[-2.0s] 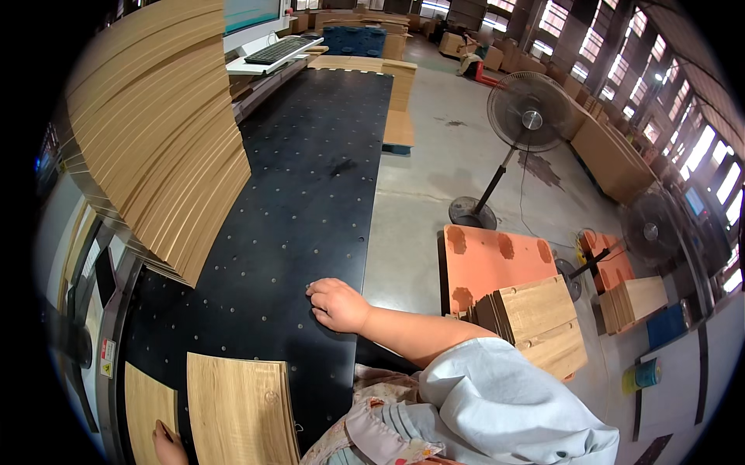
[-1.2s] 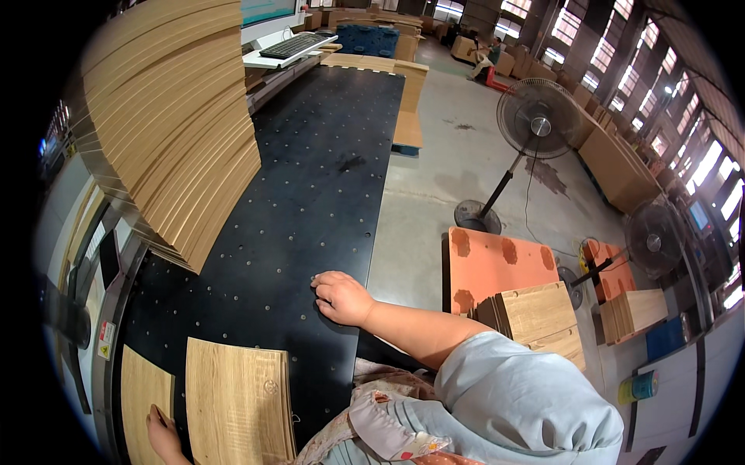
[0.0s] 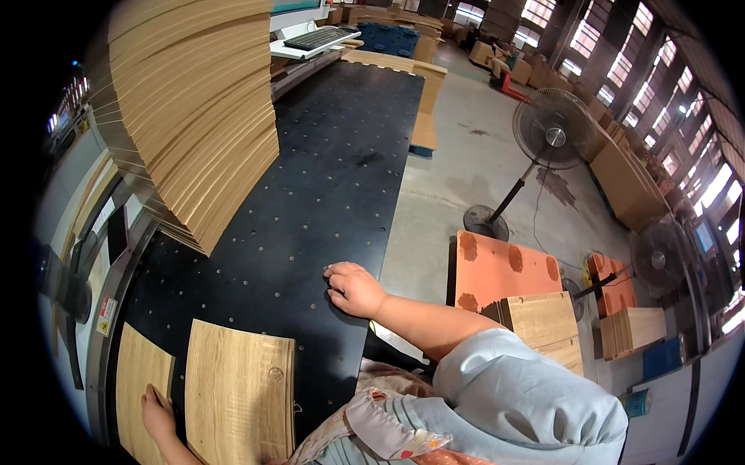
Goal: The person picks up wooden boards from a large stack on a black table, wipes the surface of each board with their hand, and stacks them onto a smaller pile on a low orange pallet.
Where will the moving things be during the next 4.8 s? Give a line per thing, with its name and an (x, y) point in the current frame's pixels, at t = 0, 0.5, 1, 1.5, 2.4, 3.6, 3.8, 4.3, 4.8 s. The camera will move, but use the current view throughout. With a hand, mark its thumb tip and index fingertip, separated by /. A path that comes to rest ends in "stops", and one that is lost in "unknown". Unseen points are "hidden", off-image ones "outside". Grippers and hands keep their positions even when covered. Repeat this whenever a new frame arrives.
light wood-grain board: (144, 391) (144, 392) (138, 412) (139, 435) (129, 453) (123, 434) (126, 440) (126, 440) hidden
small stack of drilled wooden boards: (240, 393) (240, 393) (240, 393) (240, 393) (240, 393) (240, 393) (240, 393) (240, 393) (239, 414)
left hand: (165, 406)/(145, 387) (165, 404)/(147, 386) (170, 404)/(153, 394) (171, 386)/(161, 374) (144, 414)/(140, 403) (146, 426)/(137, 416) (179, 381)/(156, 356) (193, 398)/(162, 380) outside
right hand: (332, 293)/(334, 288) (332, 293)/(336, 288) (332, 292)/(335, 286) (355, 274)/(351, 263) (366, 265)/(364, 258) (347, 290)/(349, 285) (337, 292)/(340, 287) (323, 296)/(324, 281) (261, 344)/(259, 318)

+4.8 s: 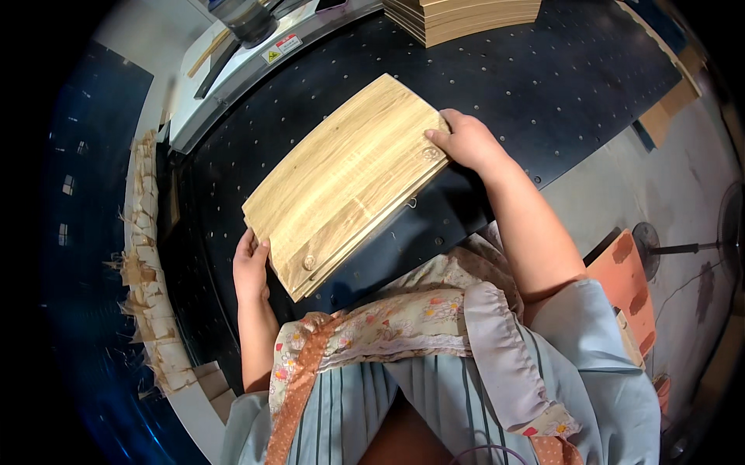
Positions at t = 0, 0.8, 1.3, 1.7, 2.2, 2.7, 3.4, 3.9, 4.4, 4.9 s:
small stack of drilled wooden boards: (346, 184) (481, 161) (487, 157) (495, 120) (456, 121) (450, 132) (554, 254) (563, 276) (582, 284) (608, 361)
left hand: (268, 239)/(260, 226) (371, 130)/(370, 117) (371, 129)/(379, 129) (375, 145)/(377, 101) (347, 160)/(340, 113) (358, 157)/(346, 124) (486, 162)/(488, 150) (538, 208)/(535, 175) (580, 185)/(572, 174) (553, 197)/(550, 189)
right hand: (428, 134)/(442, 118) (582, 196)/(572, 192) (600, 183)/(582, 179) (603, 200)/(607, 157) (548, 182)/(555, 140) (535, 183)/(542, 150) (586, 324)/(575, 302) (597, 324)/(598, 297) (585, 321)/(584, 293) (590, 384)/(586, 376)

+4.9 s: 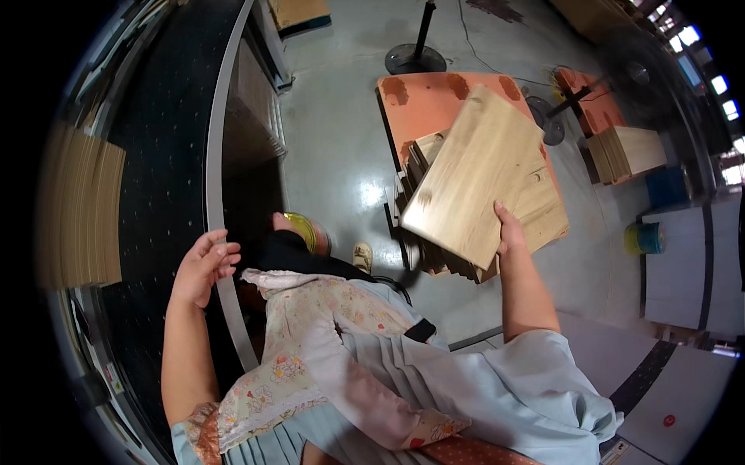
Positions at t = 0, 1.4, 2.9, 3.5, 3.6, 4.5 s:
small stack of drilled wooden boards: (475, 174) (477, 149) hidden hidden hidden hidden
left hand: (223, 244)/(227, 232) (200, 272)/(202, 253) (239, 398)/(234, 398) (242, 390)/(236, 391) (242, 391)/(236, 392) outside/(158, 460)
right hand: (495, 202)/(488, 199) (547, 107)/(553, 105) unknown

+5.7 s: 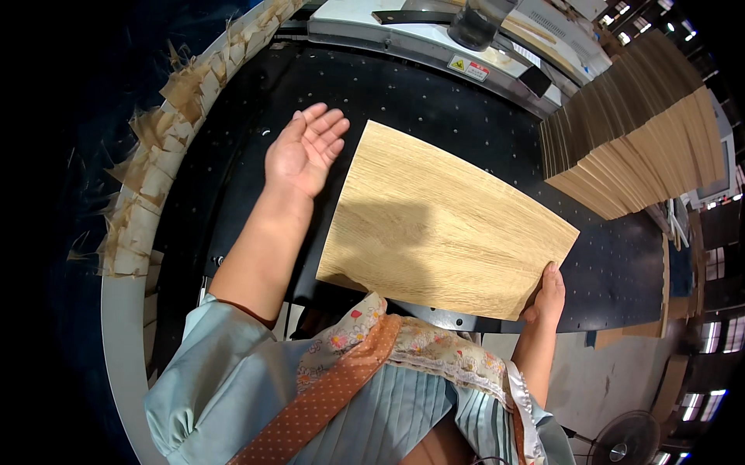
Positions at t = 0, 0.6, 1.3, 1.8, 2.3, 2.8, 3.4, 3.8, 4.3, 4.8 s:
light wood-grain board: hidden hidden hidden (442, 96) (442, 96) (452, 99) (442, 108) (386, 182) (384, 241) (402, 240)
light wood-grain board: (442, 223) (485, 220) (489, 219) (457, 240) (516, 270) (560, 247) (573, 235) (541, 180) (440, 126) (426, 107)
left hand: (308, 115)/(325, 107) (338, 157)/(341, 135) (327, 140)/(340, 136) (371, 191)/(373, 161) (447, 286)/(452, 286) (411, 127)/(406, 100) (391, 136)/(392, 134) (328, 226)/(327, 226) (335, 246)/(345, 220) (407, 159)/(425, 144)
right hand: (553, 262)/(540, 255) (557, 248)/(546, 242) (593, 233)/(578, 218) (569, 254)/(565, 241) (571, 291)/(559, 258) (566, 318)/(572, 297) (572, 306)/(579, 283) (556, 245)/(557, 221) (459, 155)/(459, 145) (458, 197)/(446, 174)

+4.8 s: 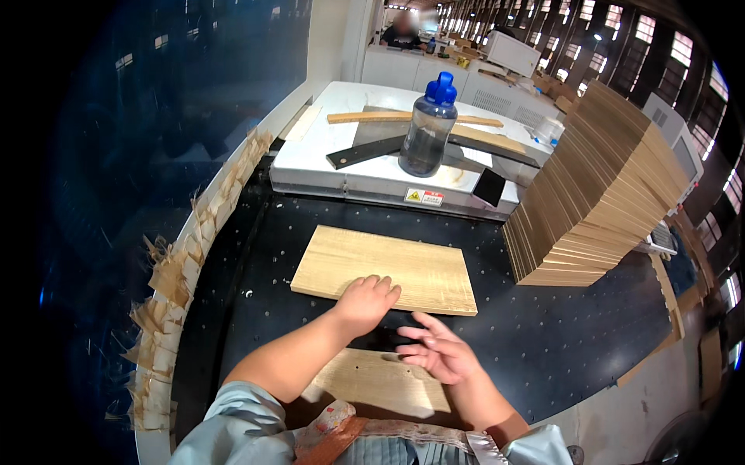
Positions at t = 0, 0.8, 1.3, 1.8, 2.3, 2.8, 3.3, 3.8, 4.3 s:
light wood-grain board: (387, 269) (353, 257) (338, 249) (302, 222) (304, 223) (307, 217) (311, 217) stops
left hand: (382, 306)/(396, 288) (377, 293)/(385, 271) (406, 278)/(401, 246) (347, 251)/(345, 220) (365, 258)/(347, 224) (364, 256)/(348, 227) unknown
right hand: (433, 337)/(419, 316) (531, 385)/(538, 377) (528, 383)/(535, 375) (528, 387)/(534, 380) (523, 385)/(530, 378) (604, 454)/(612, 450) unknown

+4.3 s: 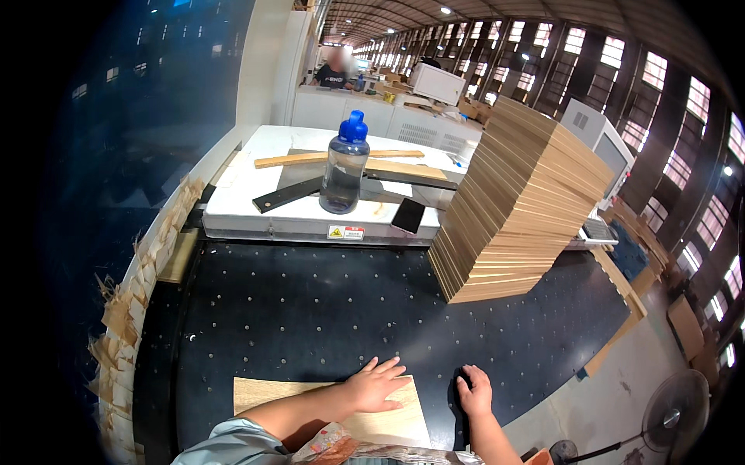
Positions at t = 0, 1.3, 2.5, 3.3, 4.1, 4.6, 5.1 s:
left hand: (398, 406)/(408, 378) (399, 394)/(398, 374) (400, 387)/(396, 369) (398, 388)/(396, 369) unknown
right hand: (461, 380)/(466, 370) (461, 377)/(467, 366) (492, 402)/(503, 391) stops

